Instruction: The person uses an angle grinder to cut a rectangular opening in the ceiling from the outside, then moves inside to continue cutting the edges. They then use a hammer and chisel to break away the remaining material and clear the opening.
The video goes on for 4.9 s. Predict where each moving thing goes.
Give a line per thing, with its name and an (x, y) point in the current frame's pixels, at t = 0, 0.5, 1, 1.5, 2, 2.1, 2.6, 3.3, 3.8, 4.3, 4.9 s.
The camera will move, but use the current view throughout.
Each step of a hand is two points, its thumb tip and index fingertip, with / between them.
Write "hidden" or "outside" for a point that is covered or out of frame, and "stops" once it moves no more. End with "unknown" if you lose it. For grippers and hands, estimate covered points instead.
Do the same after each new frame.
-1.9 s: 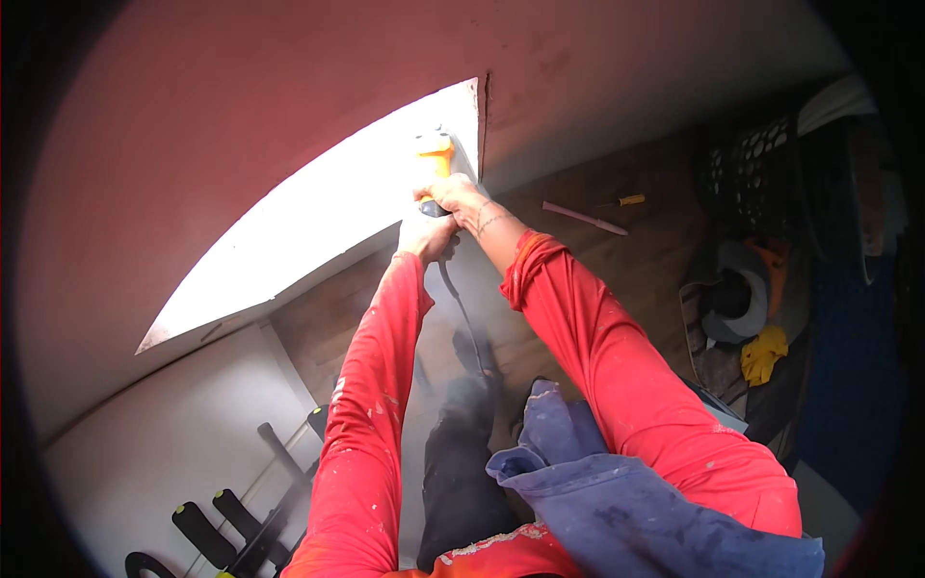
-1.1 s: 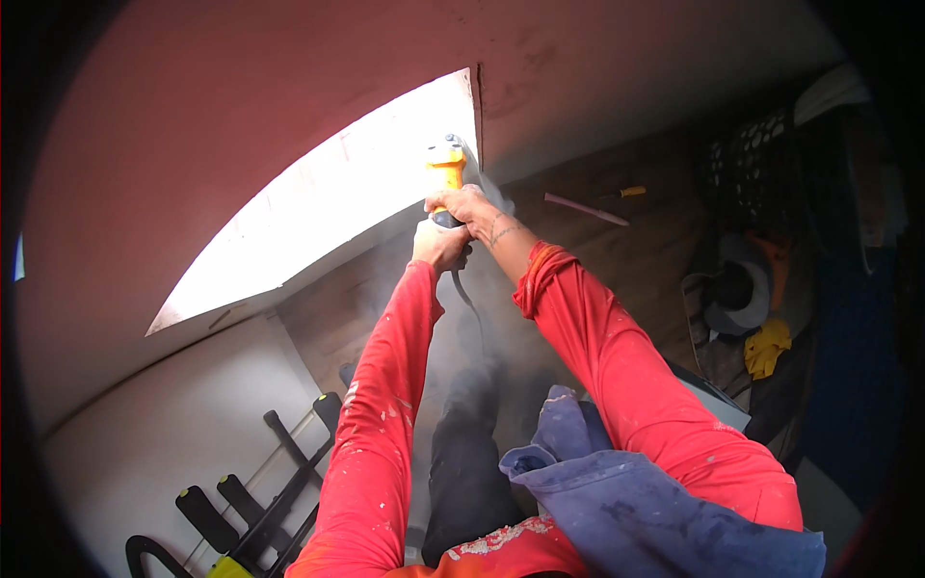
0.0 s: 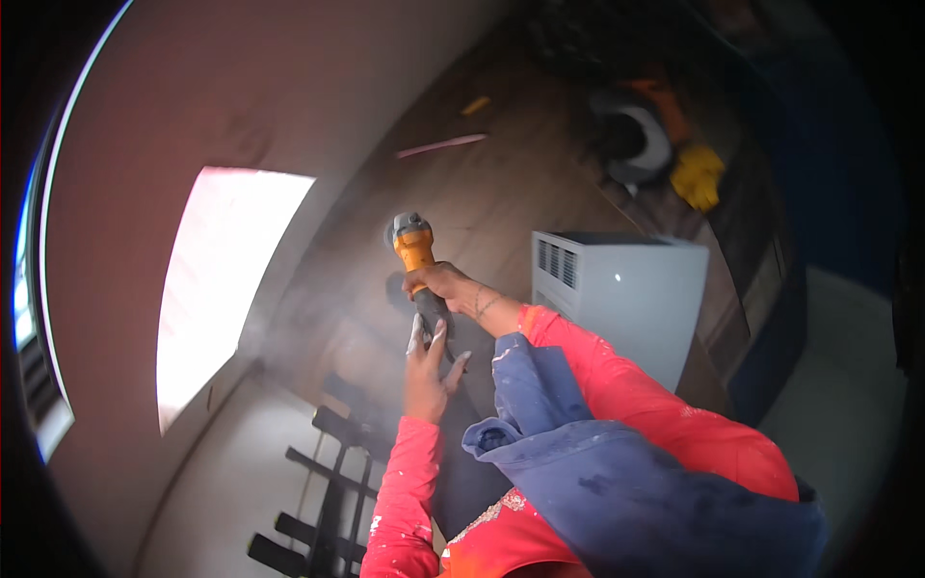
yellow angle grinder: (418, 263) (508, 237) (492, 230) (525, 187) (545, 160) (550, 153) (547, 141) (548, 154) (554, 147) hidden hidden
claw hammer: hidden hidden (350, 319) (350, 319) (350, 319) (350, 319) (350, 319) (348, 315) (346, 312) (325, 320) (322, 317)
left hand: (456, 345)/(438, 321) (495, 315)/(504, 291) (479, 285)/(463, 266) (485, 272)/(485, 244) (430, 290)/(411, 265) (442, 291)/(420, 268) (456, 282)/(452, 281) (398, 307)/(371, 288) (359, 308)/(346, 319) (338, 323)/(334, 325) (330, 319)/(320, 319)
right hand: (404, 285)/(408, 282) (486, 242)/(489, 244) (480, 232)/(476, 225) (505, 190)/(516, 195) (526, 168)/(543, 165) (528, 166)/(541, 163) (521, 154)/(524, 155) (531, 168)/(539, 166) (541, 170)/(545, 172) (479, 232)/(462, 215) (425, 398)/(408, 388)

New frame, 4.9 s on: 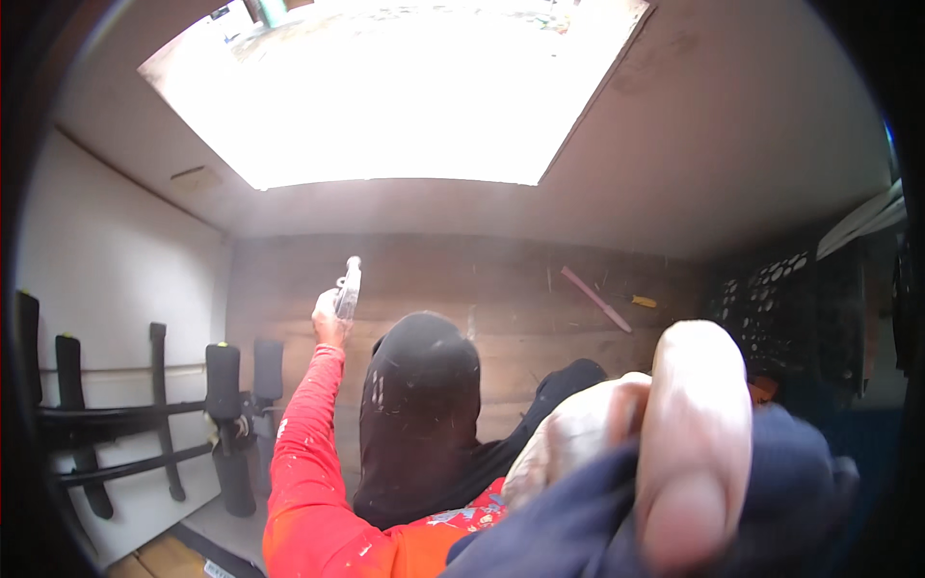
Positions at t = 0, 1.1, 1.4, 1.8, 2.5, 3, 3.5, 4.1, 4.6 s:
yellow angle grinder: hidden (620, 399) (620, 399) (639, 400) (633, 385) (690, 300) (533, 290) (421, 309) (409, 218)
claw hammer: (348, 292) (386, 222) (343, 333) (341, 381) hidden hidden hidden (328, 374) (328, 374)
metal chisel: hidden (353, 284) hidden hidden hidden hidden hidden (317, 358) (317, 358)
left hand: (344, 305)/(338, 292) (372, 245)/(376, 236) (370, 316)/(372, 309) (354, 362)/(352, 350) (370, 291)/(365, 271) (606, 383)/(591, 316) (506, 389)/(482, 296) (501, 387)/(467, 307) (505, 318)/(484, 240)
right hand: (597, 559)/(560, 517) (566, 361)/(563, 342) (613, 358)/(621, 354) (634, 382)/(649, 399) (609, 380)/(609, 384) (667, 320)/(657, 289) (504, 266)/(494, 241) (492, 232)/(490, 228) (491, 153)/(495, 149)

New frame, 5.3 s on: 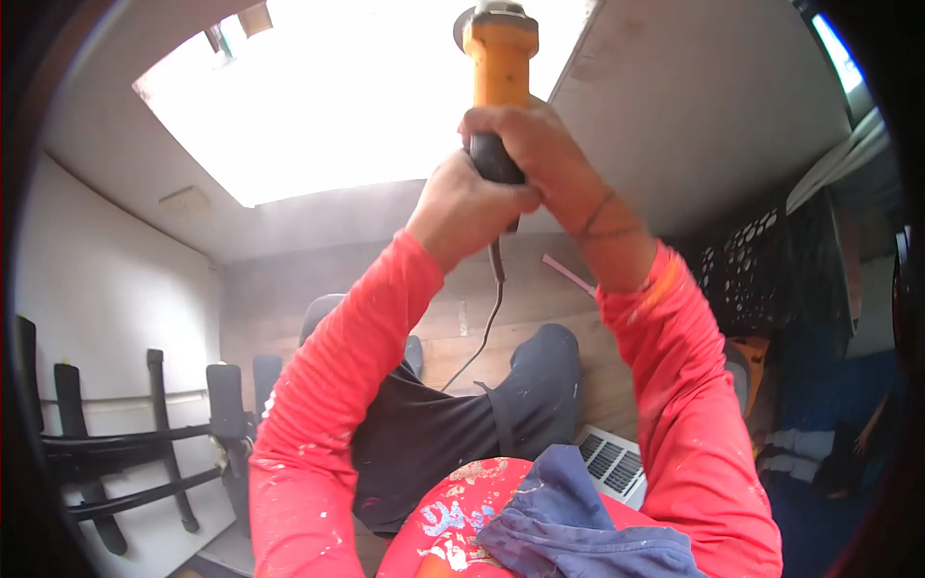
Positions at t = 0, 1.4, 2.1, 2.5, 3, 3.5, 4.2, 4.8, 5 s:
yellow angle grinder: (500, 94) (485, 42) (497, 27) (487, 23) (497, 16) (494, 18) (498, 33) (513, 53) (525, 59)
left hand: (531, 198)/(516, 197) (574, 39)/(576, 49) (569, 22)/(576, 29) (566, 16)/(575, 21) (596, 16)/(592, 19) (576, 13)/(590, 22) (591, 33)/(595, 42) (621, 61)/(606, 68) (640, 73)/(619, 84)
right hand: (462, 121)/(470, 123) (541, 30)/(525, 36) (546, 15)/(537, 28) (523, 16)/(524, 31) (515, 12)/(518, 27) (518, 10)/(524, 24) (529, 24)/(533, 42) (566, 48)/(558, 51) (578, 56)/(565, 56)

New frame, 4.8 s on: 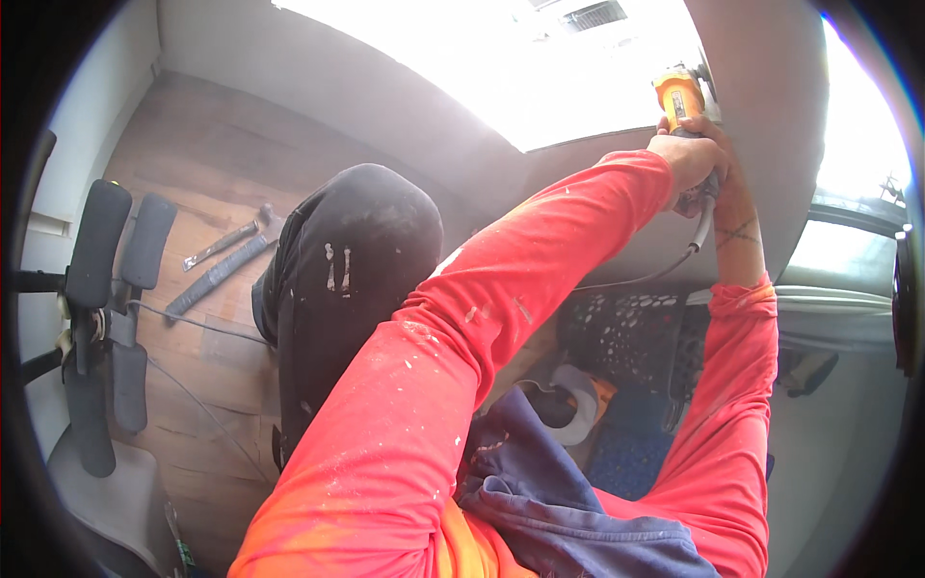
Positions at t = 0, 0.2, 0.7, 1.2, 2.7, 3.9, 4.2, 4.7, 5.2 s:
yellow angle grinder: (682, 110) (685, 119) (692, 142) (683, 106) (680, 86) (682, 95) (686, 106) (687, 114) (690, 125)
left hand: (721, 168)/(689, 153) (721, 181)/(687, 166) (726, 210)/(695, 197) (716, 167)/(692, 144) (715, 131)/(700, 128) (716, 150)/(700, 143) (719, 157)/(702, 149) (717, 172)/(697, 164) (719, 181)/(695, 167)
right hand: (697, 131)/(675, 119) (701, 143)/(679, 127) (697, 159)/(664, 147) (695, 125)/(671, 114) (692, 95)/(676, 93) (688, 110)/(668, 105) (695, 123)/(674, 114) (700, 142)/(679, 122) (705, 144)/(675, 126)

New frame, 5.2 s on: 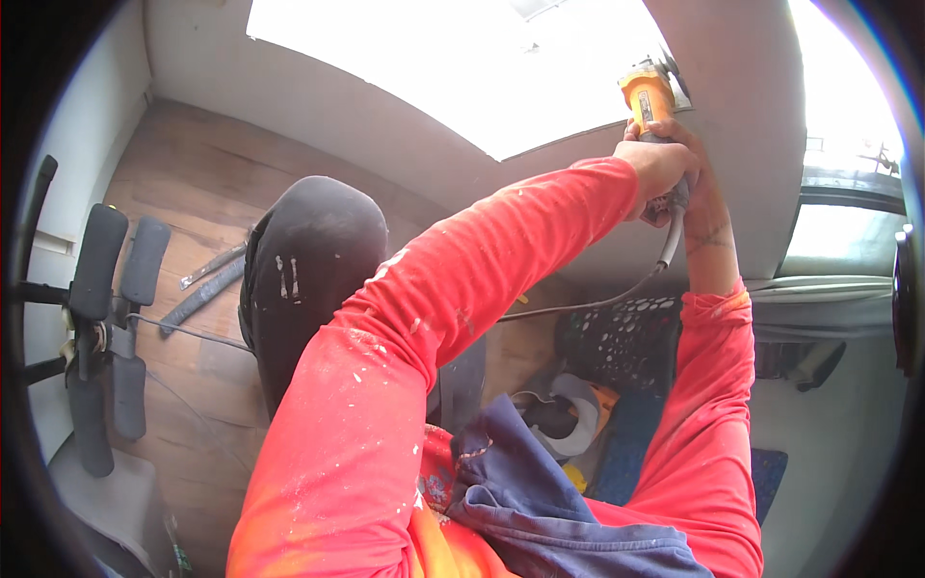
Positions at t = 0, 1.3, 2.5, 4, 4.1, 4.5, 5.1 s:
yellow angle grinder: (652, 113) (686, 210) (560, 326) (486, 383) (488, 380) (486, 383) (478, 377)
claw hammer: (205, 293) (205, 293) (205, 293) (205, 293) (217, 282) (212, 280) (235, 254)
metal chisel: (214, 264) (214, 264) (214, 264) (214, 264) (214, 264) (217, 261) (233, 244)
left hand: (689, 169)/(665, 158) (617, 227)/(609, 231) (507, 348)/(523, 337) (216, 249)/(197, 246) (218, 300)/(202, 285) (213, 293)/(209, 250) (227, 276)/(225, 250)
right hand: (668, 130)/(635, 116) (601, 210)/(578, 189) (519, 312)/(508, 309) (464, 377)/(468, 382) (466, 377)/(468, 384) (464, 379)/(470, 387) (453, 374)/(466, 387)

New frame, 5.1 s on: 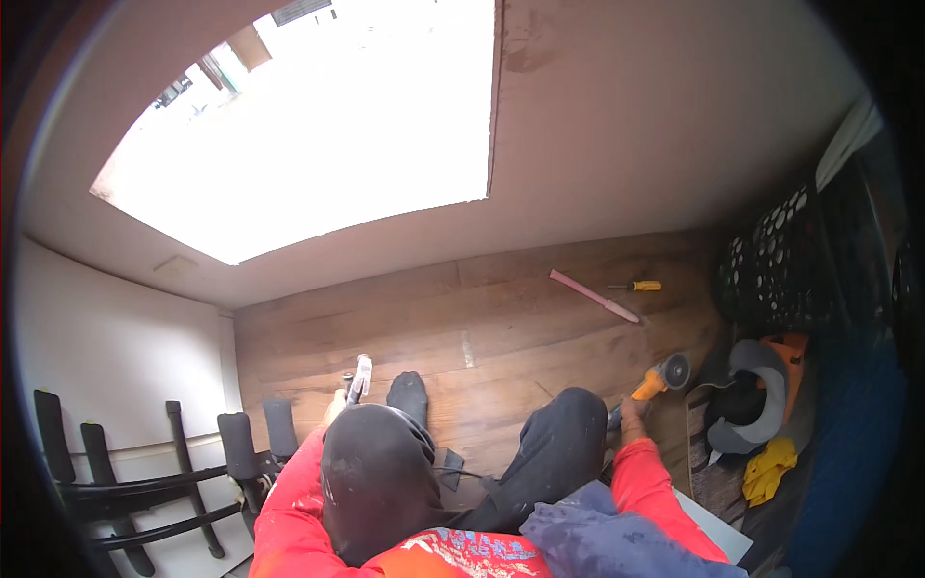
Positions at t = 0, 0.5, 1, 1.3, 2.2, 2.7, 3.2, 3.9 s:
yellow angle grinder: (647, 387) (641, 386) (640, 387) (635, 427) stops
claw hammer: (357, 387) (345, 324) (354, 293) (488, 264) (382, 218) (378, 222) (393, 230) (516, 262)
metal chisel: (348, 383) (350, 315) (361, 281) (495, 252) (620, 206) (566, 113) (561, 113) (539, 95)
left hand: (359, 406)/(348, 388) (349, 362)/(348, 337) (366, 333)/(371, 303) (480, 358)/(483, 310) (392, 239)/(383, 252) (391, 240)/(384, 250) (403, 247)/(398, 259) (559, 368)/(510, 308)
right hand: (622, 394)/(642, 400) (616, 391)/(640, 396) (611, 389)/(633, 395) (625, 359)/(631, 343) (613, 244)/(623, 212) (549, 142)/(562, 114) (548, 163)/(554, 118) (538, 121)/(535, 90)

